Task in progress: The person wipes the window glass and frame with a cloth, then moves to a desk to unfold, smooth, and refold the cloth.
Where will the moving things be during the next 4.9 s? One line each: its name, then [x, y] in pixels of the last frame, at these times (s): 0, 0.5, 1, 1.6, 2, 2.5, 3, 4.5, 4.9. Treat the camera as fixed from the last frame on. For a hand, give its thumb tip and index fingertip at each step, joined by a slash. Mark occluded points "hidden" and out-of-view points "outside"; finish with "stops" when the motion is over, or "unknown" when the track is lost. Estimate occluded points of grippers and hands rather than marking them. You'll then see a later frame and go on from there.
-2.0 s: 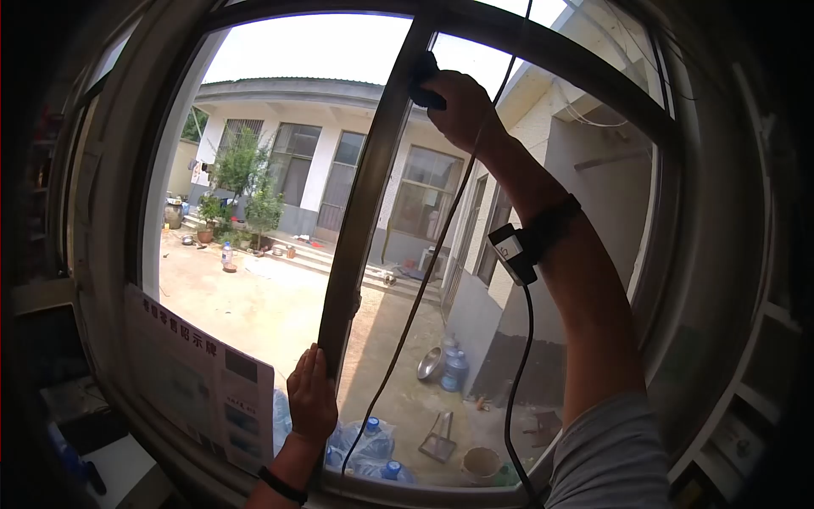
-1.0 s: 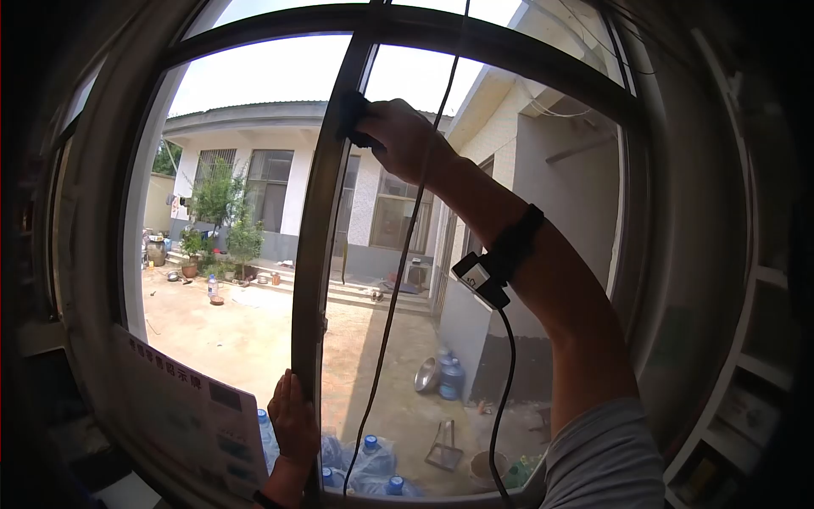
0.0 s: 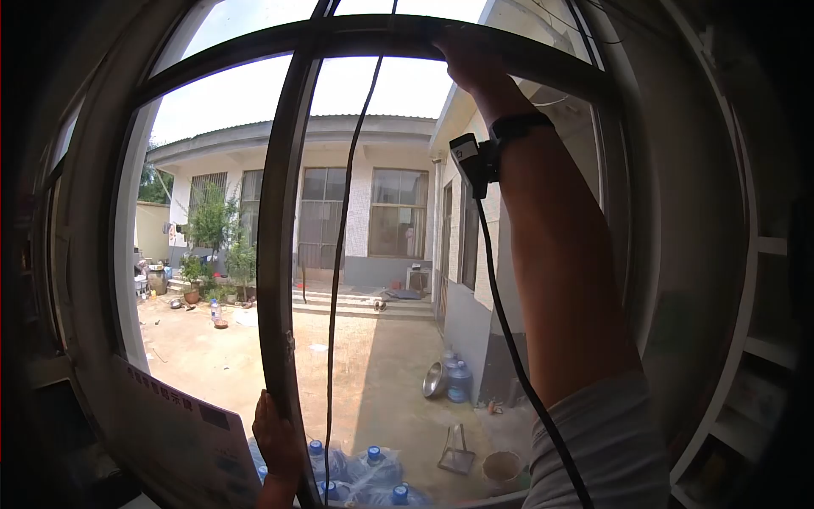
dark blue cloth: [453, 34] [613, 131] [635, 273] [565, 145] [597, 168] [618, 152] [588, 124] [556, 61] [372, 27]
right hand: [449, 50]/[436, 39] [611, 149]/[612, 134] [619, 290]/[632, 271] [570, 170]/[566, 150] [591, 187]/[597, 166] [599, 163]/[607, 146] [576, 140]/[582, 122] [537, 68]/[545, 61] [363, 44]/[368, 35]

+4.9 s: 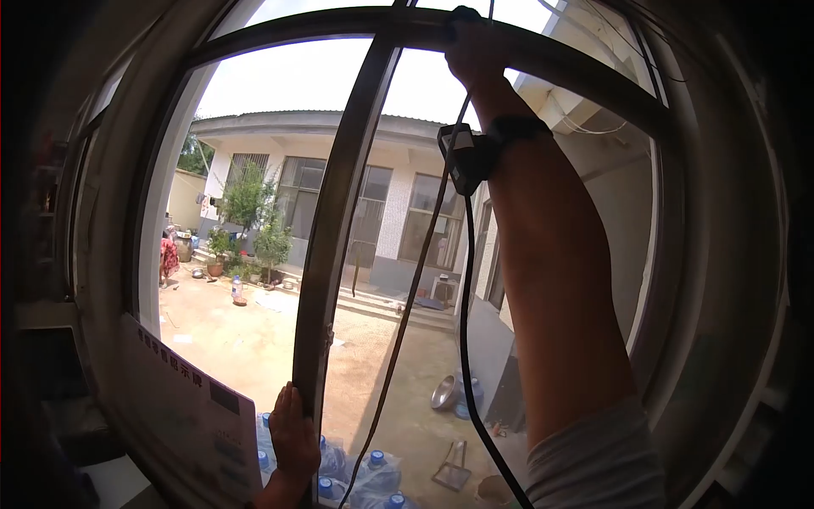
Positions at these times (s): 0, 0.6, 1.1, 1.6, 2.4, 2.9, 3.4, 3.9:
dark blue cloth: [463, 22] outside [375, 120] [423, 77] [510, 145] [405, 380] [437, 450] hidden
right hand: [451, 37]/[457, 29] outside [381, 153]/[369, 122] [439, 101]/[425, 74] [507, 126]/[506, 108] [433, 385]/[423, 381] [459, 463]/[450, 462] [567, 218]/[565, 196]

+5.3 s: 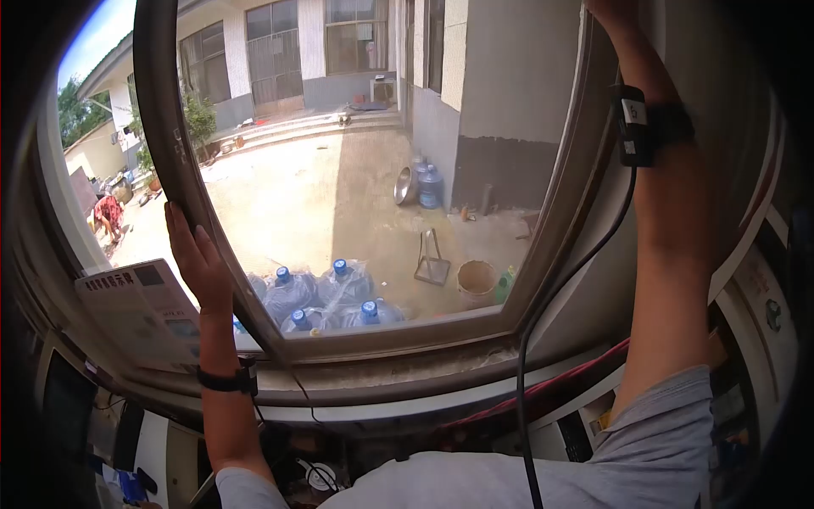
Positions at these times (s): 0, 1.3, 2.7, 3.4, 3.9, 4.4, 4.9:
dark blue cloth: hidden hidden hidden [475, 380] [431, 382] [426, 344] [441, 277]
left hand: [196, 230]/[176, 203] [196, 230]/[177, 204] [198, 229]/[177, 205] [206, 230]/[181, 206] [365, 375]/[354, 342] [357, 377]/[359, 353] [202, 255]/[184, 234]
right hand: outside outside [648, 68]/[654, 51] [492, 371]/[479, 351] [446, 381]/[437, 354] [422, 339]/[421, 311] [443, 295]/[440, 269]

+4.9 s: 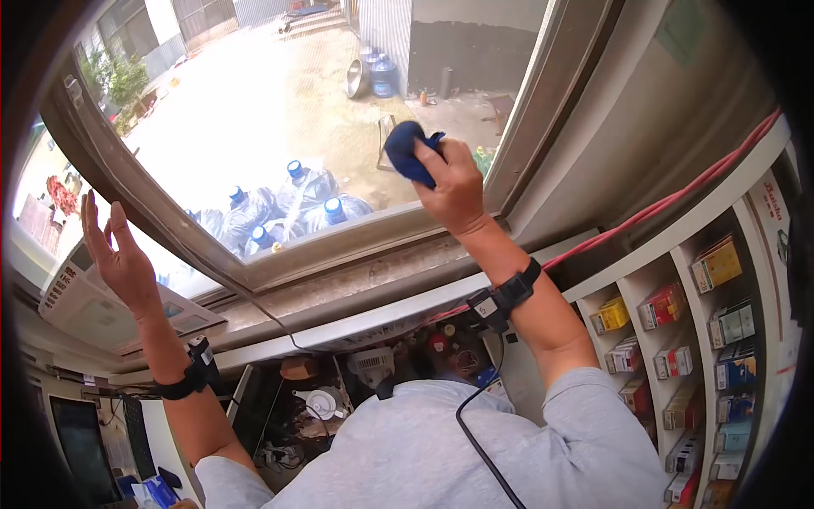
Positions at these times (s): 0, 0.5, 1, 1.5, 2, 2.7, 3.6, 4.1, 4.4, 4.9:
dark blue cloth: [412, 151] [477, 52] [551, 97] [536, 87] [529, 173] [469, 222] [489, 197] [481, 223] [473, 209] [434, 193]
left hand: [114, 206]/[92, 191] [131, 196]/[101, 192] [130, 197]/[102, 196] [130, 198]/[101, 196] [133, 196]/[102, 195] [134, 195]/[102, 196] [126, 194]/[97, 194] [132, 194]/[98, 197] [133, 195]/[98, 197] [139, 194]/[102, 195]
right hand: [417, 174]/[411, 140] [457, 60]/[484, 36] [550, 95]/[565, 92] [546, 73]/[564, 78] [539, 163]/[546, 169] [477, 214]/[479, 216] [497, 192]/[498, 192] [491, 216]/[489, 219] [468, 204]/[479, 209] [420, 195]/[440, 190]

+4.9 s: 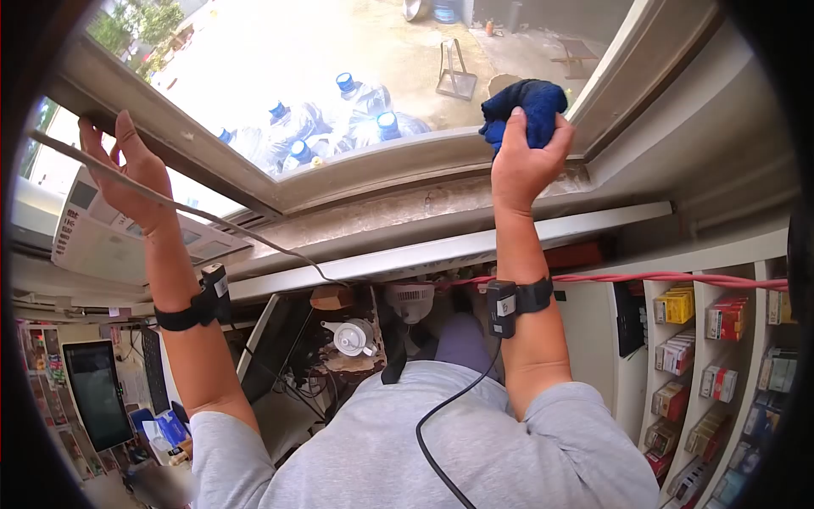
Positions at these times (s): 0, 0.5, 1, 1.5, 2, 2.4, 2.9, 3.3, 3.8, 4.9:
dark blue cloth: [524, 112] [365, 115] [194, 164] [258, 210] [233, 198] [162, 146] [120, 115] [111, 124] [124, 121] [339, 256]
left hand: [126, 109]/[86, 124] [116, 125]/[82, 123] [115, 129]/[74, 136] [114, 132]/[73, 135] [97, 152]/[71, 139] [96, 153]/[70, 139] [96, 155]/[67, 144] [95, 156]/[68, 143] [94, 158]/[69, 145] [125, 189]/[103, 179]
right hand: [506, 112]/[532, 111] [169, 2]/outside [214, 172]/[177, 159] [275, 217]/[255, 209] [252, 208]/[224, 194] [172, 154]/[149, 135] [128, 114]/[97, 107] [114, 116]/[85, 117] [130, 110]/[94, 110] [344, 251]/[327, 233]

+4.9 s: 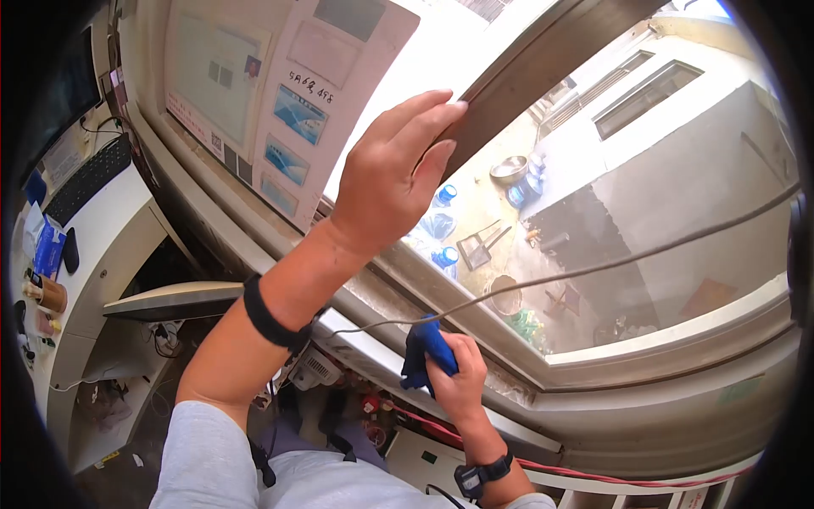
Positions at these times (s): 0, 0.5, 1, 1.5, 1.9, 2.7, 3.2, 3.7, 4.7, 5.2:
dark blue cloth: [427, 355] [448, 374] [506, 323] [489, 314] [596, 231] [485, 215] [458, 223] [521, 226] [394, 276] [385, 280]
left hand: [444, 140]/[462, 105] [388, 243]/[390, 229] [408, 220]/[414, 205] [425, 195]/[414, 168] [426, 198]/[413, 170] [422, 197]/[409, 169] [424, 198]/[411, 170] [426, 200]/[412, 172] [413, 194]/[413, 175] [414, 195]/[413, 175]
right hand: [431, 354]/[438, 335] [447, 385]/[439, 361] [499, 326]/[511, 295] [479, 324]/[495, 286] [573, 239]/[628, 213] [490, 232]/[497, 188] [464, 243]/[465, 197] [525, 236]/[535, 202] [399, 266]/[396, 242] [399, 285]/[396, 262]

